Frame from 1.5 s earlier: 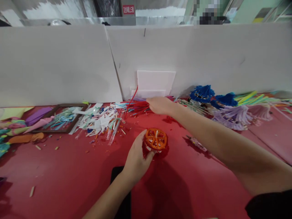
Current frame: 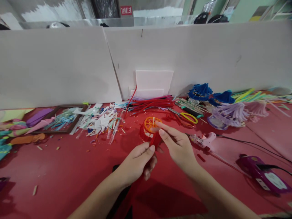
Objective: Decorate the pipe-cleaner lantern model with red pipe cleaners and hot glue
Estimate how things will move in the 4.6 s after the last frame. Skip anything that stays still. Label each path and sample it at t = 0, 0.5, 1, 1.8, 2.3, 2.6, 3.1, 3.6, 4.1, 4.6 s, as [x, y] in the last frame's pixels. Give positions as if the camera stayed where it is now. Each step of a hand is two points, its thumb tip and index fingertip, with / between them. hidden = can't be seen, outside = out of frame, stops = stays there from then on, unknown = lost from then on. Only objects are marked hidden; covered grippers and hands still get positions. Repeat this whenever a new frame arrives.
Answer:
bunch of long red pipe cleaners: [141, 169] [141, 172] [139, 176] [137, 166] [135, 166] [137, 163] [135, 167] [136, 168] [135, 166] [127, 160]
left hand: [156, 145]/[160, 153] [158, 146]/[157, 158] [156, 152]/[149, 166] [153, 135]/[150, 141] [147, 132]/[146, 138] [150, 132]/[149, 138] [148, 133]/[149, 142] [148, 132]/[149, 142] [149, 133]/[149, 142] [137, 145]/[131, 158]
right hand: [159, 131]/[154, 123] [157, 138]/[150, 132] [159, 143]/[157, 143] [157, 129]/[156, 129] [154, 126]/[151, 123] [155, 121]/[153, 122] [151, 116]/[151, 119] [151, 117]/[151, 119] [151, 117]/[152, 121] [204, 133]/[195, 129]

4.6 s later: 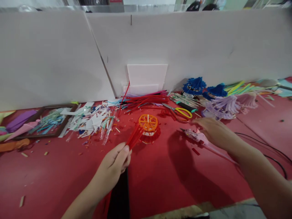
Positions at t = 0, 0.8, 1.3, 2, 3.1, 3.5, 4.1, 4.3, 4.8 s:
bunch of long red pipe cleaners: [120, 163] [136, 149] [131, 161] [128, 164] [136, 165] [133, 181] [134, 183] stops
scissors with yellow and red handles: [179, 112] [179, 112] [183, 107] [202, 138] [191, 166] [182, 182] stops
left hand: [130, 146]/[125, 161] [153, 143]/[151, 151] [145, 139]/[143, 150] [140, 142]/[139, 155] [152, 138]/[152, 150] [149, 151]/[149, 165] [149, 156]/[148, 167] [150, 156]/[150, 169] [151, 157]/[150, 167]
right hand: [198, 127]/[189, 124] [182, 116]/[181, 111] [183, 111]/[187, 109] [211, 142]/[204, 137] [187, 168]/[194, 175] [176, 184]/[186, 195] [177, 191]/[188, 198] [177, 192]/[187, 198] [176, 190]/[186, 195]

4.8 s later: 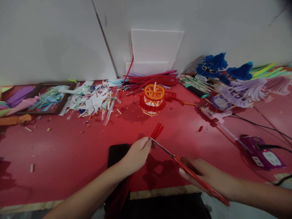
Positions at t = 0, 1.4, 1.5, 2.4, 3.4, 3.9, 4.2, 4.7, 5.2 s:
bunch of long red pipe cleaners: [135, 163] [135, 166] [135, 166] [126, 178] [128, 177] [128, 177] [129, 175] [127, 178] [130, 174]
scissors with yellow and red handles: [185, 167] [186, 170] [186, 170] [187, 162] [192, 129] stops
short red pipe-cleaner pieces: hidden hidden hidden [155, 132] [155, 132] [151, 133] [150, 135] stops
left hand: [152, 139]/[151, 149] [153, 146]/[154, 155] [153, 146]/[154, 154] [146, 140]/[146, 146] [146, 139]/[146, 142] [146, 139]/[147, 142] [153, 140]/[155, 142] [154, 141]/[152, 145] [153, 144]/[155, 151]
right hand: [176, 171]/[184, 176] [176, 171]/[192, 182] [175, 171]/[192, 181] [183, 172]/[187, 174] [164, 142]/[160, 141] [158, 131]/[155, 130] [155, 145]/[149, 149] [154, 140]/[154, 137] [151, 141]/[149, 141]

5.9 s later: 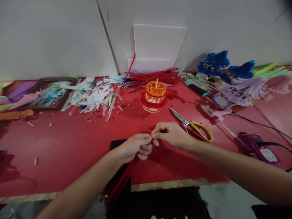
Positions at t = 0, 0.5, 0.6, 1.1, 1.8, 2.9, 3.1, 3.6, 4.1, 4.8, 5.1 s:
bunch of long red pipe cleaners: [130, 167] [131, 164] [131, 164] [133, 168] [139, 164] [137, 164] [139, 165] [137, 161] [140, 164] [134, 162] [134, 161]
left hand: [154, 139]/[156, 145] [155, 136]/[153, 142] [156, 136]/[154, 143] [156, 141]/[150, 140] [155, 140]/[154, 140] [157, 140]/[156, 142] [157, 142]/[157, 145] [154, 139]/[159, 138] [154, 141]/[162, 139] [153, 141]/[160, 138] [153, 141]/[159, 139]
right hand: [151, 136]/[153, 138] [155, 132]/[157, 136] [155, 132]/[156, 136] [154, 134]/[155, 137] [156, 132]/[158, 136] [157, 131]/[159, 135] [157, 132]/[159, 135] [160, 127]/[160, 131] [160, 128]/[160, 132] [159, 130]/[160, 133] [159, 130]/[161, 133]

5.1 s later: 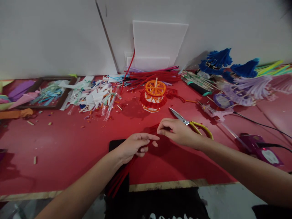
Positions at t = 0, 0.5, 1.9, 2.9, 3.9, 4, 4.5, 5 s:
bunch of long red pipe cleaners: [132, 162] [130, 163] [131, 160] [128, 166] [133, 129] [133, 124] [126, 112] [125, 116]
left hand: [152, 141]/[158, 139] [152, 143]/[158, 141] [150, 142]/[144, 140] [152, 141]/[149, 136] [147, 102]/[142, 101] [145, 95]/[141, 95] [142, 89]/[140, 89] [143, 94]/[140, 92]
right hand: [158, 131]/[160, 134] [160, 135]/[158, 138] [163, 126]/[162, 130] [161, 132]/[156, 127] [149, 90]/[148, 90] [148, 85]/[147, 85] [145, 76]/[144, 76] [149, 72]/[146, 72]

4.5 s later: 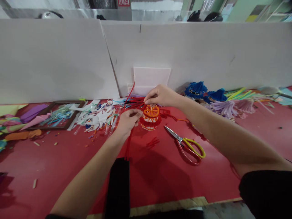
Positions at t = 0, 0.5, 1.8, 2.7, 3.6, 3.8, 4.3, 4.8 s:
bunch of long red pipe cleaners: [130, 131] [130, 133] [133, 128] [133, 125] [133, 124] stops
left hand: [143, 112]/[141, 112] [143, 116]/[142, 115] [144, 115]/[142, 114] [141, 117]/[143, 115] [140, 118]/[142, 115] [140, 117]/[142, 115] [140, 117]/[142, 117] [139, 120]/[141, 120]
right hand: [145, 104]/[144, 103] [147, 103]/[145, 102] [150, 102]/[148, 104] [150, 102]/[148, 104] [151, 102]/[149, 104] [151, 101]/[149, 104] [151, 102]/[149, 105] [155, 100]/[153, 100]

